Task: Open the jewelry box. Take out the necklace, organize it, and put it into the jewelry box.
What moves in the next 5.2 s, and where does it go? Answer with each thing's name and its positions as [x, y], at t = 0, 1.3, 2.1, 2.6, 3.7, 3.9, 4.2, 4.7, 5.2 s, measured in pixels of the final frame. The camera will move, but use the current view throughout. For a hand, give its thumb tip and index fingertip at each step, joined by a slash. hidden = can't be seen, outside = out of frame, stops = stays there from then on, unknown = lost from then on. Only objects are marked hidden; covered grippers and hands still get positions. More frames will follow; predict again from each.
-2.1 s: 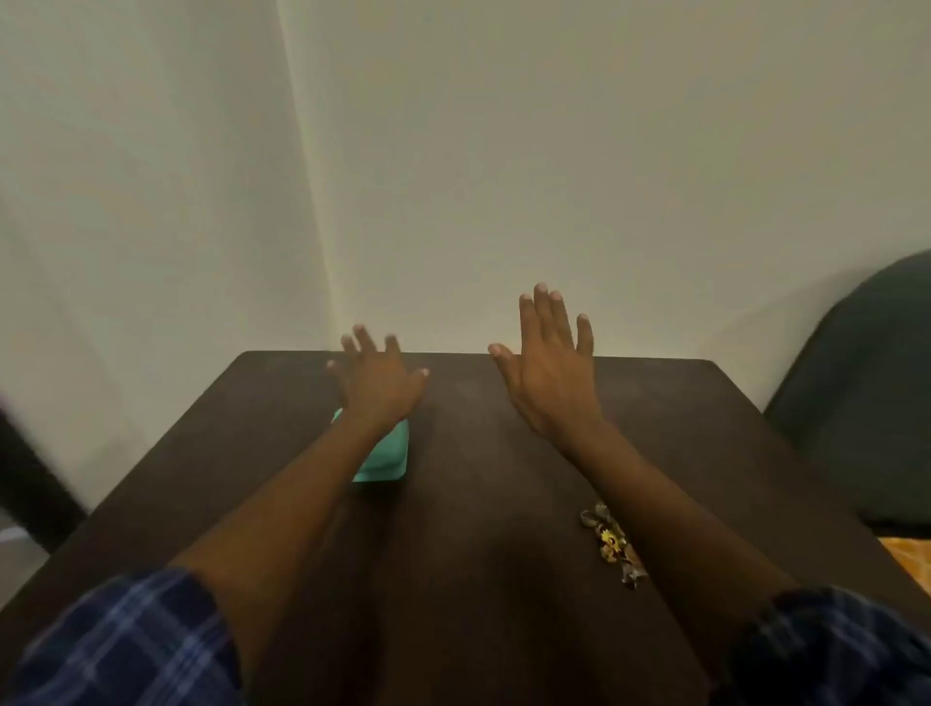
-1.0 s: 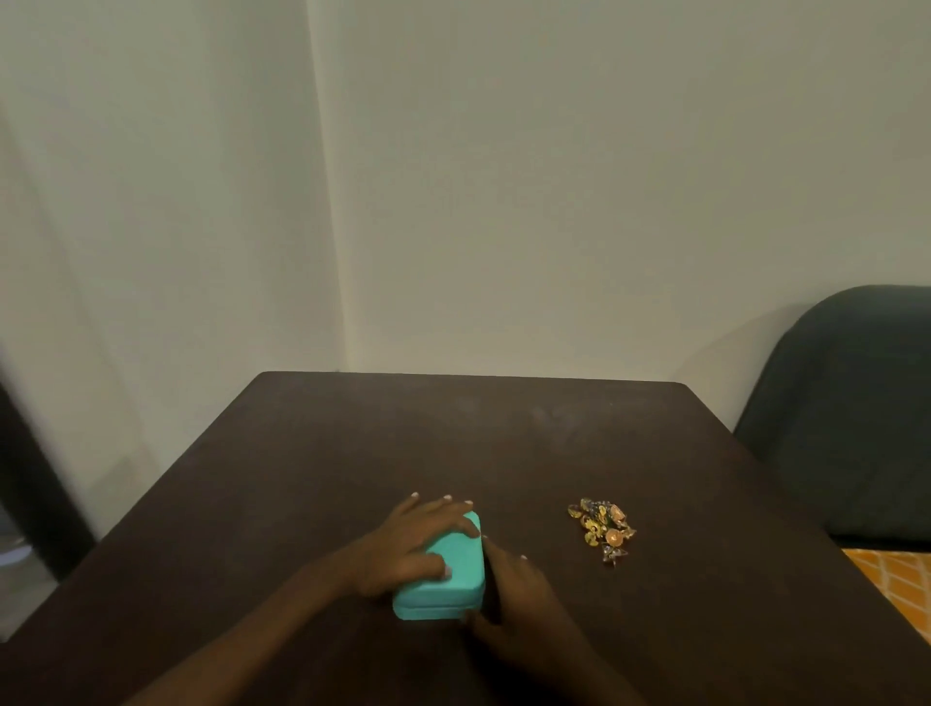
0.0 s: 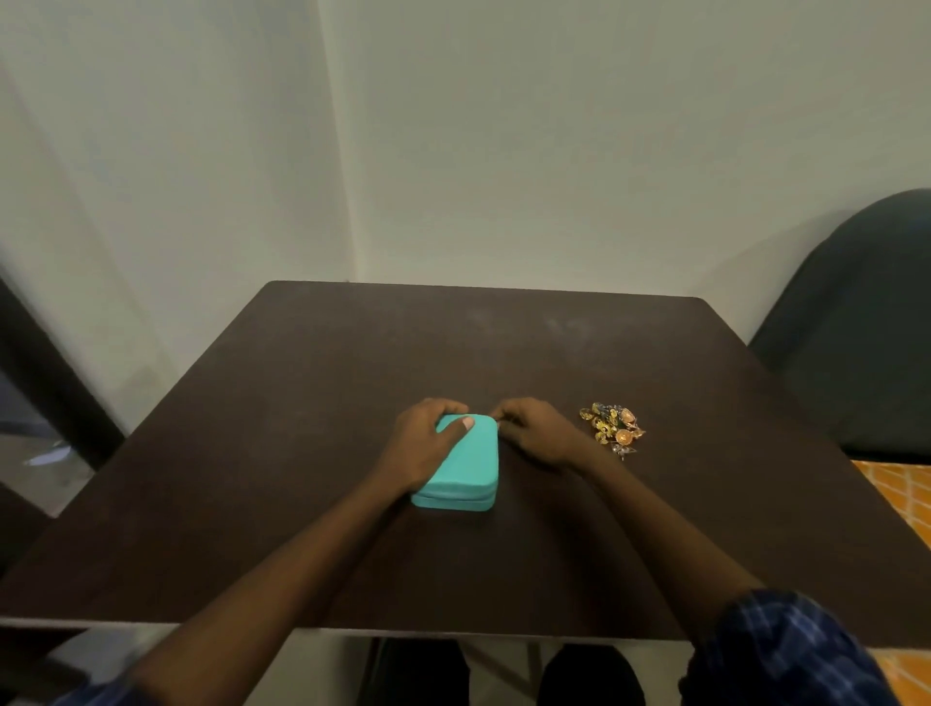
turquoise jewelry box: [458, 463] [446, 459] [451, 458] [456, 459] [445, 440] stops
silver necklace with heart pendant: hidden hidden hidden hidden [446, 412] [442, 409] [448, 401] [442, 380] [440, 355]
left hand: [469, 414]/[467, 407] [424, 504]/[412, 487] [415, 432]/[423, 409] [427, 469]/[434, 413] [411, 376]/[435, 396] stops
right hand: [495, 424]/[491, 430] [441, 507]/[447, 426] [445, 496]/[448, 428] [458, 507]/[510, 408] [440, 414]/[452, 413] [449, 406]/[447, 418] [462, 386]/[456, 403] [461, 343]/[457, 359] [442, 300]/[438, 310]

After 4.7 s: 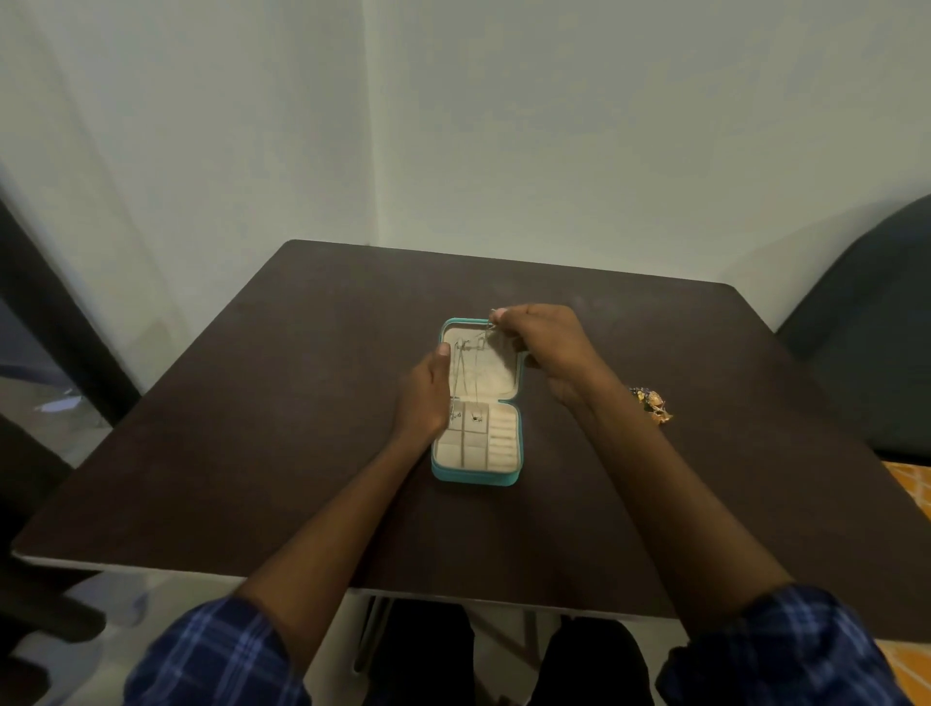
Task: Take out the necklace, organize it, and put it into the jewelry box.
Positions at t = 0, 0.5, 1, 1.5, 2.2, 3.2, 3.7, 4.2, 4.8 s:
silver necklace with heart pendant: [477, 349] [481, 323] [501, 292] [546, 355] [597, 382] [631, 367] [630, 373] [610, 399] [584, 436]
left hand: [443, 345]/[463, 365] [445, 346]/[463, 366] [445, 348]/[463, 368] [435, 351]/[430, 332] [581, 402]/[601, 401] [590, 453]/[608, 442] [583, 459]/[595, 447] [601, 472]/[611, 466] [584, 483]/[598, 473]
right hand: [500, 313]/[494, 329] [487, 265]/[481, 276] [516, 228]/[504, 240] [555, 229]/[541, 244] [595, 273]/[586, 286] [651, 249]/[637, 248] [644, 270]/[639, 274] [602, 317]/[596, 319] [572, 384]/[568, 389]

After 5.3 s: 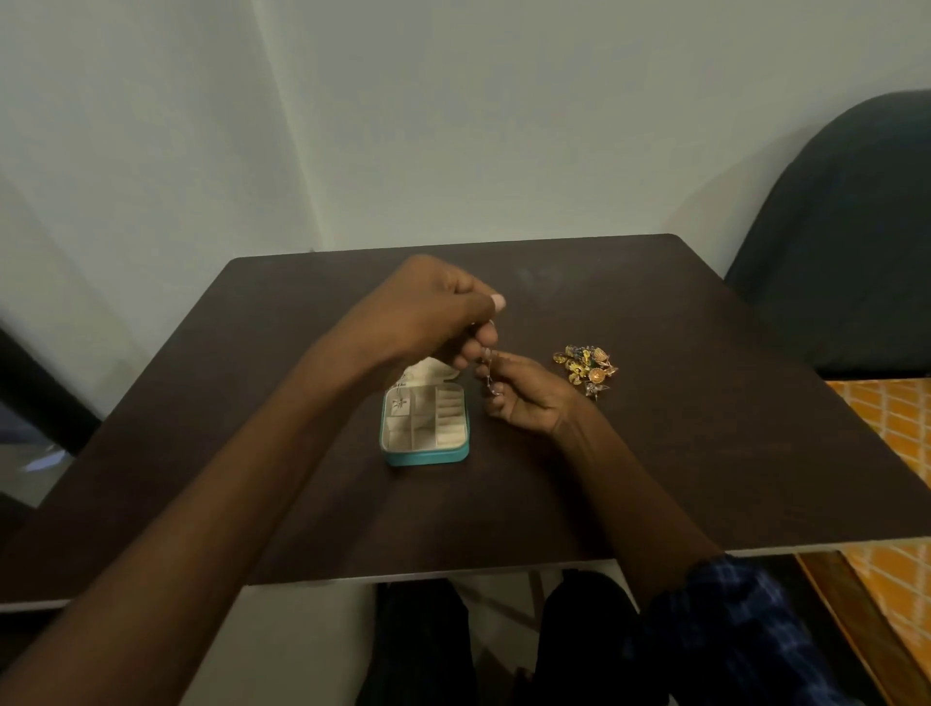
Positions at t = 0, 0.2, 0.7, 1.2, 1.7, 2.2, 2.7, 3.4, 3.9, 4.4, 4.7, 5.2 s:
silver necklace with heart pendant: [490, 360] [498, 360] [485, 348] [484, 335] [483, 329] [497, 321] [497, 328] [511, 341] [522, 361] [513, 407] stops
left hand: [498, 300]/[508, 312] [501, 288]/[507, 303] [483, 234]/[476, 255] [496, 224]/[493, 237] [499, 224]/[495, 237] [490, 231]/[486, 243] [459, 273]/[448, 284] [433, 343]/[436, 352] [474, 424]/[473, 407] [528, 474]/[533, 471] [531, 493]/[530, 485] [523, 472]/[524, 471]
right hand: [477, 354]/[473, 357] [481, 353]/[465, 371] [500, 379]/[475, 381] [499, 375]/[476, 373] [487, 351]/[466, 347] [507, 339]/[487, 335] [542, 316]/[528, 324] [580, 290]/[562, 268] [548, 280]/[534, 275] [450, 315]/[476, 340] [445, 297]/[453, 321] [458, 311]/[457, 337]

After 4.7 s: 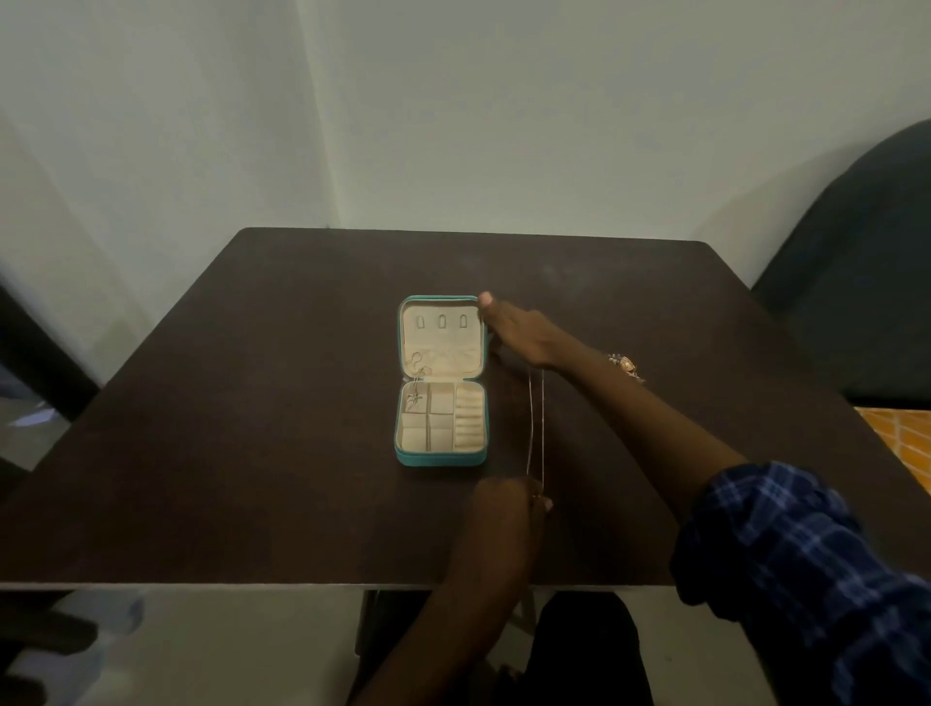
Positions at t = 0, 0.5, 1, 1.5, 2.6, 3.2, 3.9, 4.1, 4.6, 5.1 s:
silver necklace with heart pendant: [537, 416] [529, 417] [531, 418] [531, 431] [533, 433] [531, 428] [532, 426] [538, 415] [548, 397] [554, 381]
left hand: [551, 506]/[547, 496] [545, 484]/[544, 482] [546, 493]/[551, 462] [537, 518]/[542, 482] [531, 487]/[527, 480] [526, 483]/[524, 481] [527, 478]/[522, 480] [523, 472]/[526, 478] [507, 476]/[515, 482] [520, 482]/[531, 468]
right hand: [476, 292]/[477, 316] [485, 306]/[479, 333] [526, 299]/[505, 324] [551, 433]/[538, 427] [546, 374]/[547, 382] [553, 359]/[564, 378] [551, 365]/[563, 368] [563, 353]/[558, 370] [586, 318]/[573, 306] [584, 288]/[570, 280]

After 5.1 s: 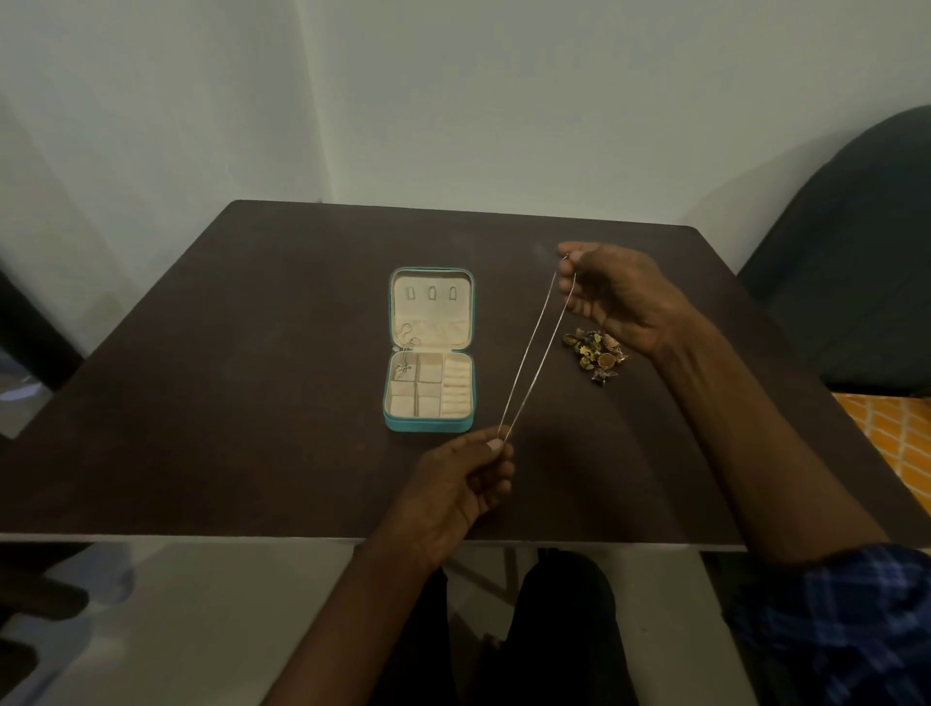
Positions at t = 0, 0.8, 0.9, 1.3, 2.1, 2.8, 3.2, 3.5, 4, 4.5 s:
silver necklace with heart pendant: [538, 349] [529, 332] [521, 335] [488, 365] [507, 391] [512, 391] [510, 394] [511, 395] [502, 394] [500, 401]
left hand: [503, 444]/[514, 432] [466, 431]/[465, 405] [454, 433]/[456, 406] [372, 405]/[378, 373] [509, 475]/[506, 447] [539, 478]/[517, 443] [548, 487]/[522, 448] [549, 490]/[523, 460] [538, 492]/[515, 472] [460, 420]/[457, 412]
right hand: [570, 260]/[557, 251] [581, 244]/[562, 250] [578, 252]/[560, 254] [590, 326]/[577, 340] [531, 335]/[518, 334] [518, 339]/[513, 338] [515, 321]/[515, 325] [516, 326]/[512, 328] [506, 321]/[501, 322] [475, 279]/[478, 280]

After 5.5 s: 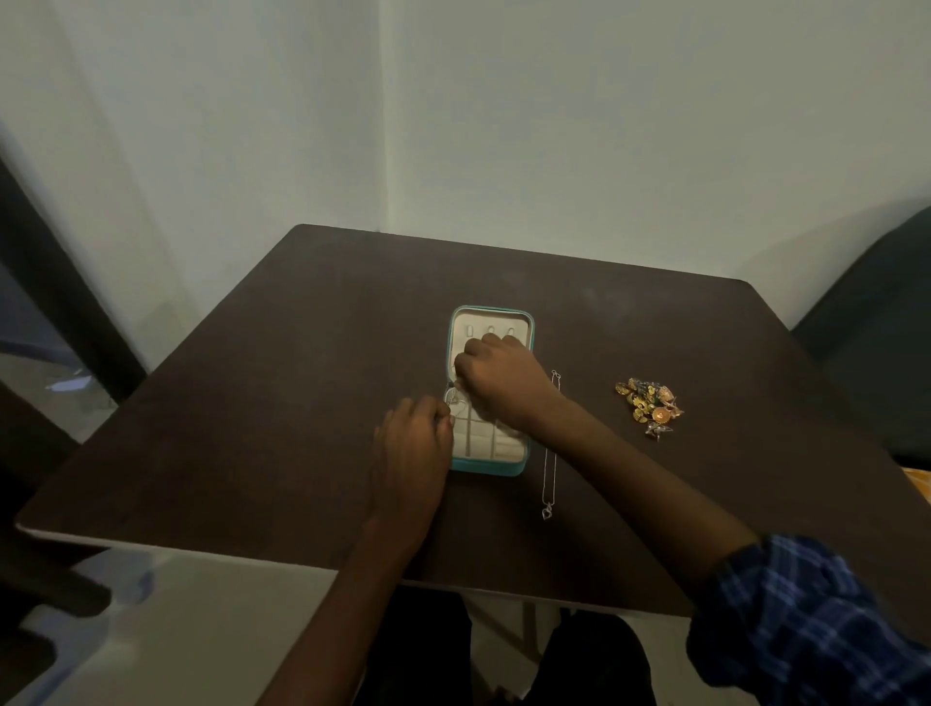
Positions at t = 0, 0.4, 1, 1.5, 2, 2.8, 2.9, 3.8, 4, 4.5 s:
plain silver chain necklace: [458, 386] [471, 364] [566, 349] [617, 363] [604, 341] [619, 443] [619, 446] [608, 443] [607, 451] [607, 451]
left hand: [447, 417]/[447, 420] [456, 386]/[452, 374] [498, 332]/[516, 338] [528, 335]/[551, 340] [583, 226]/[607, 239] [625, 362]/[613, 370] [614, 370]/[606, 375] [603, 375]/[596, 373] [610, 358]/[609, 359] [586, 405]/[587, 401]
right hand: [469, 382]/[476, 376] [479, 327]/[480, 343] [607, 264]/[616, 281] [688, 287]/[685, 303] [613, 381]/[594, 390] [625, 508]/[637, 493] [621, 508]/[637, 496] [590, 483]/[600, 486] [638, 441]/[650, 448] [624, 413]/[635, 424]

